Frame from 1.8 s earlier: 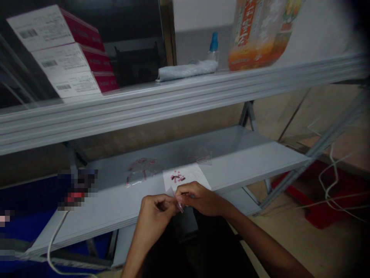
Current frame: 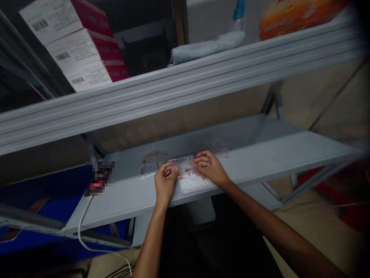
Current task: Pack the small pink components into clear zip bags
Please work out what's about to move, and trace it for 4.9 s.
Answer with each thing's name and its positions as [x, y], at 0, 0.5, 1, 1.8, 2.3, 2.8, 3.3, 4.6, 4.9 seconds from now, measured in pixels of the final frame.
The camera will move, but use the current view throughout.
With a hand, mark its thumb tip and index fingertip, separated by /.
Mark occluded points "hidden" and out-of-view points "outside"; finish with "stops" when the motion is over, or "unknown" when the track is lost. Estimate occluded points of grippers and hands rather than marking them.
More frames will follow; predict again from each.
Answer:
small clear zip bag: [184, 167] [186, 162] [189, 159] [191, 159] [193, 157] [210, 142] hidden hidden hidden
small clear zip bag: hidden hidden hidden hidden hidden hidden [166, 160] [195, 173] [195, 168]
left hand: [177, 166]/[175, 162] [180, 162]/[174, 156] [182, 168]/[181, 159] [189, 171]/[184, 155] [189, 170]/[181, 152] [162, 170]/[160, 161] [163, 168]/[161, 162] [197, 184]/[197, 189] [188, 176]/[187, 175]
right hand: [195, 165]/[196, 156] [195, 162]/[194, 160] [198, 165]/[197, 167] [198, 166]/[197, 169] [198, 165]/[196, 167] [214, 145]/[217, 146] [203, 156]/[199, 168] [204, 177]/[204, 176] [204, 171]/[206, 168]

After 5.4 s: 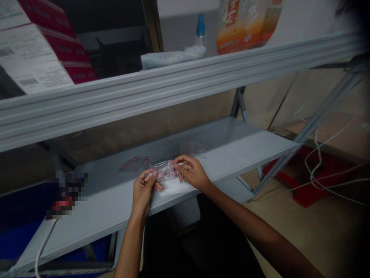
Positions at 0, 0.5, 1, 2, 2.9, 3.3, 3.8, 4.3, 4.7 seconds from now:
small clear zip bag: [165, 171] [163, 171] [167, 165] [192, 151] hidden hidden hidden hidden hidden
small clear zip bag: hidden hidden hidden hidden hidden [178, 169] [172, 179] [174, 191] [175, 189]
left hand: [158, 174]/[157, 171] [159, 173]/[158, 168] [159, 175]/[160, 170] [149, 179]/[148, 170] unknown
right hand: [173, 168]/[175, 166] [171, 175]/[169, 167] [175, 171]/[175, 171] [196, 148]/[201, 143] [181, 177]/[177, 174] [174, 185]/[172, 188] [174, 181]/[175, 186] [178, 193]/[183, 203] [180, 185]/[181, 186]

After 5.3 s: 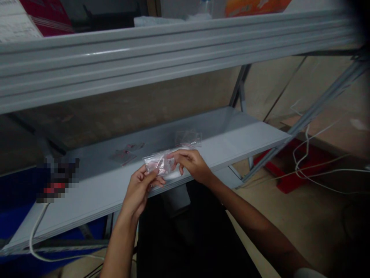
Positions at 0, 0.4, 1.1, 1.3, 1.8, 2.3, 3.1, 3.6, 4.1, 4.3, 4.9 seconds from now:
small clear zip bag: [160, 164] [157, 159] [157, 156] [159, 154] [160, 153] [167, 139] hidden hidden hidden hidden hidden
small clear zip bag: hidden hidden hidden hidden hidden hidden [138, 155] [168, 164] [164, 165] [164, 165] [163, 170]
left hand: [160, 172]/[162, 167] [152, 165]/[151, 161] [151, 160]/[144, 151] [149, 161]/[145, 154] [156, 164]/[154, 155] [153, 163]/[149, 152] [134, 166]/[132, 162] [163, 174]/[164, 169] [166, 176]/[168, 175] [166, 177]/[166, 175] [165, 176]/[164, 185]
right hand: [171, 161]/[166, 162] [164, 158]/[165, 159] [169, 155]/[168, 155] [170, 157]/[170, 156] [171, 157]/[170, 158] [175, 150]/[175, 149] [164, 159]/[163, 157] [166, 168]/[169, 170] [167, 169]/[168, 174] [168, 169]/[168, 173] [167, 174]/[167, 177]

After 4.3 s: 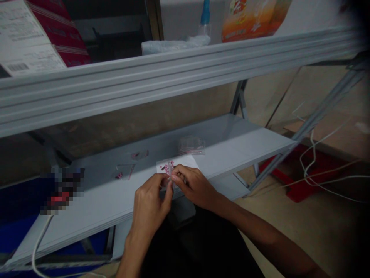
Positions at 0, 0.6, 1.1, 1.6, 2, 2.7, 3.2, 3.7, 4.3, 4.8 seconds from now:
small clear zip bag: [169, 174] [168, 179] [172, 173] [175, 183] [177, 180] [169, 167] [162, 164] [161, 164] [165, 159] [168, 159]
left hand: [172, 186]/[172, 183] [170, 185]/[170, 194] [162, 183]/[162, 190] [175, 185]/[175, 197] [173, 185]/[172, 197] [159, 170]/[158, 162] [155, 167]/[150, 162] [152, 166]/[148, 161] [156, 171]/[154, 164] [165, 176]/[166, 165]
right hand: [173, 178]/[174, 182] [173, 182]/[173, 185] [182, 173]/[183, 177] [178, 185]/[181, 189] [182, 177]/[183, 177] [179, 162]/[182, 162] [171, 165]/[172, 158] [171, 164]/[169, 163] [178, 162]/[175, 160] [177, 163]/[179, 163]

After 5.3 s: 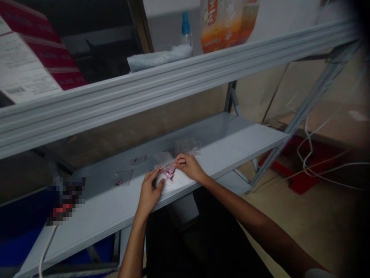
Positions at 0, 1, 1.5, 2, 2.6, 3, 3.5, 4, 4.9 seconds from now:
small clear zip bag: [165, 161] [183, 151] hidden hidden hidden hidden hidden hidden hidden
small clear zip bag: [122, 179] [113, 180] [167, 175] [170, 185] [172, 190] [170, 194] [169, 179] [165, 171] [158, 171]
left hand: [164, 181]/[162, 166] [105, 182]/[99, 178] [166, 185]/[164, 175] [171, 188]/[175, 187] [172, 192]/[175, 190] [167, 196]/[171, 205] [167, 188]/[171, 192] [161, 178]/[163, 172] [149, 174]/[148, 170]
right hand: [173, 166]/[176, 165] [187, 148]/[190, 150] [168, 176]/[167, 178] [166, 182]/[170, 187] [169, 184]/[173, 190] [167, 189]/[172, 196] [176, 178]/[176, 177] [175, 163]/[169, 165] [167, 170]/[168, 168]

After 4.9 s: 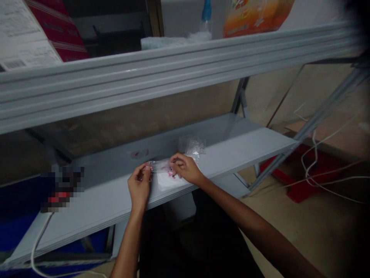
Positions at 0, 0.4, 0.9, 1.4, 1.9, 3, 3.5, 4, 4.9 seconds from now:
small clear zip bag: [160, 166] [159, 165] [162, 162] [160, 160] [164, 156] hidden hidden hidden hidden
small clear zip bag: [139, 154] [139, 154] [139, 154] [139, 154] [139, 154] [172, 164] [177, 167] [173, 176] [169, 178]
left hand: [150, 169]/[149, 165] [149, 169]/[145, 162] [156, 172]/[155, 164] [158, 173]/[153, 160] [160, 173]/[155, 159] [168, 185]/[171, 169] [177, 186]/[183, 177] [174, 181]/[176, 178] [171, 186]/[173, 192]
right hand: [169, 166]/[170, 164] [170, 167]/[171, 166] [171, 166]/[173, 166] [170, 166]/[173, 167] [172, 165]/[174, 165] [174, 166]/[172, 170] [178, 168]/[178, 172] [172, 175]/[176, 184] [171, 183]/[172, 187]

